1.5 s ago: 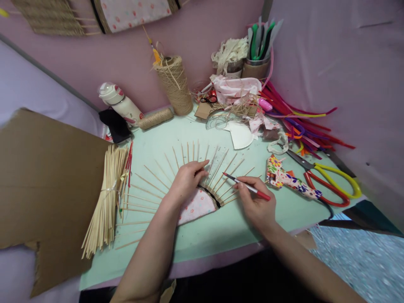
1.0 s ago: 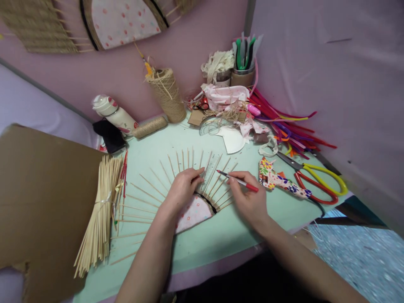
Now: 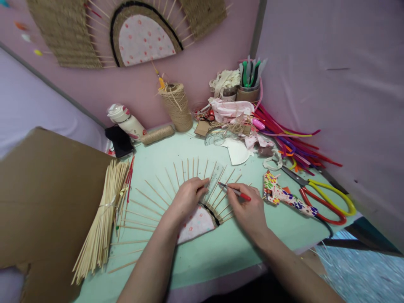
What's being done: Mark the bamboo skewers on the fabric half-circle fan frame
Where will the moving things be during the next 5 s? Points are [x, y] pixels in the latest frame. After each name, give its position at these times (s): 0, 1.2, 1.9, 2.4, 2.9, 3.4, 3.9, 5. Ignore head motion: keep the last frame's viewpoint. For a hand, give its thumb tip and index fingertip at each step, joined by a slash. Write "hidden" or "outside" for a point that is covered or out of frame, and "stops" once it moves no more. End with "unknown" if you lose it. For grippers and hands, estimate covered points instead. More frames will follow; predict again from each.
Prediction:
red marker pen: [234, 191] [235, 191] [235, 191] [235, 191] [234, 191] [234, 191] [233, 191] [252, 193]
left hand: [207, 188]/[212, 184] [207, 188]/[212, 182] [207, 189]/[212, 182] [207, 188]/[212, 181] [207, 188]/[212, 182] [207, 188]/[211, 181] [207, 188]/[211, 181] [204, 184]/[207, 174]
right hand: [229, 189]/[228, 189] [230, 189]/[228, 189] [229, 189]/[228, 189] [230, 189]/[228, 189] [229, 189]/[228, 189] [229, 189]/[228, 190] [229, 190]/[228, 190] [247, 189]/[244, 184]

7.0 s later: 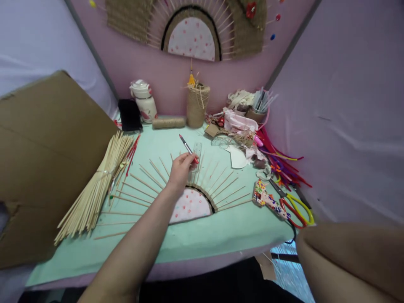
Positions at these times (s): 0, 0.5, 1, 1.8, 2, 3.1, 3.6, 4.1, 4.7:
red marker pen: [189, 149] [190, 149] [216, 159] [240, 191] [240, 192] [241, 193] [250, 187] [244, 191] [243, 189]
clear plastic ruler: [196, 162] [197, 164] [211, 174] [219, 179] stops
left hand: [197, 153]/[197, 159] [199, 155]/[199, 160] [217, 173]/[213, 179] [213, 182]/[218, 169] [213, 184]/[218, 175] stops

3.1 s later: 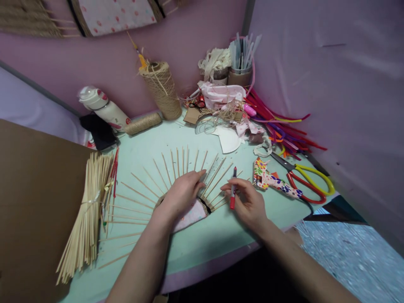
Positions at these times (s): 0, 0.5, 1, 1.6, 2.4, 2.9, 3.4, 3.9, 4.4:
red marker pen: [234, 188] [240, 180] [237, 184] [235, 182] [234, 183] [235, 183] [235, 183] [238, 184] [244, 201]
right hand: [230, 192]/[230, 183] [235, 181]/[230, 177] [231, 179]/[231, 183] [229, 179]/[228, 183] [229, 179]/[228, 184] [229, 179]/[229, 184] [229, 179]/[229, 184] [231, 180]/[231, 184] [237, 196]/[236, 196]

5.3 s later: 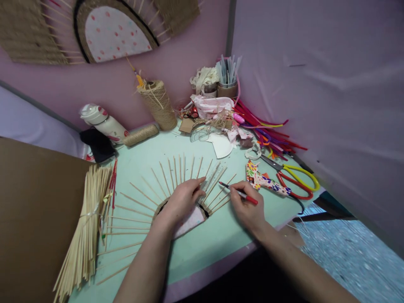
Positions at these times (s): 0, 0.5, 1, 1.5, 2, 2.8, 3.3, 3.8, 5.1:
red marker pen: [238, 193] [236, 190] [235, 191] [235, 191] [235, 191] [235, 191] [235, 191] [238, 191] [232, 214]
right hand: [232, 188]/[231, 191] [231, 187]/[230, 191] [230, 188]/[229, 191] [230, 187]/[229, 191] [230, 188]/[230, 192] [230, 187]/[229, 191] [230, 188]/[229, 191] [233, 188]/[232, 191] [228, 210]/[226, 213]

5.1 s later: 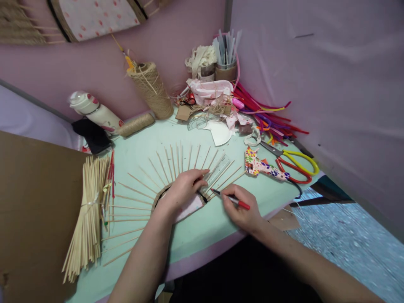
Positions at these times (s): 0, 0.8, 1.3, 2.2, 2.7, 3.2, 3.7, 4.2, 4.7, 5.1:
red marker pen: [230, 199] [222, 177] [227, 175] [228, 169] stops
clear plastic ruler: [215, 173] [208, 162] stops
fabric half-circle fan frame with skewers: [182, 202] [180, 190] stops
left hand: [206, 181]/[210, 172] [199, 168]/[202, 160] stops
right hand: [225, 196]/[224, 199] [217, 175]/[217, 180] [221, 173]/[222, 176] [223, 167]/[223, 170] stops

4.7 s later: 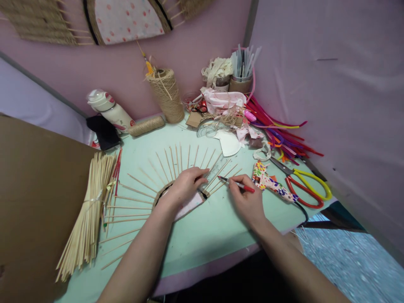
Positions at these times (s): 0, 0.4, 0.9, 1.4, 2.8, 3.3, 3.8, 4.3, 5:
red marker pen: [236, 183] [238, 184] [249, 194] [245, 196] [241, 190] stops
right hand: [231, 180]/[231, 184] [232, 180]/[232, 183] [241, 190]/[240, 191] [240, 192]/[238, 195] [237, 187]/[235, 189] stops

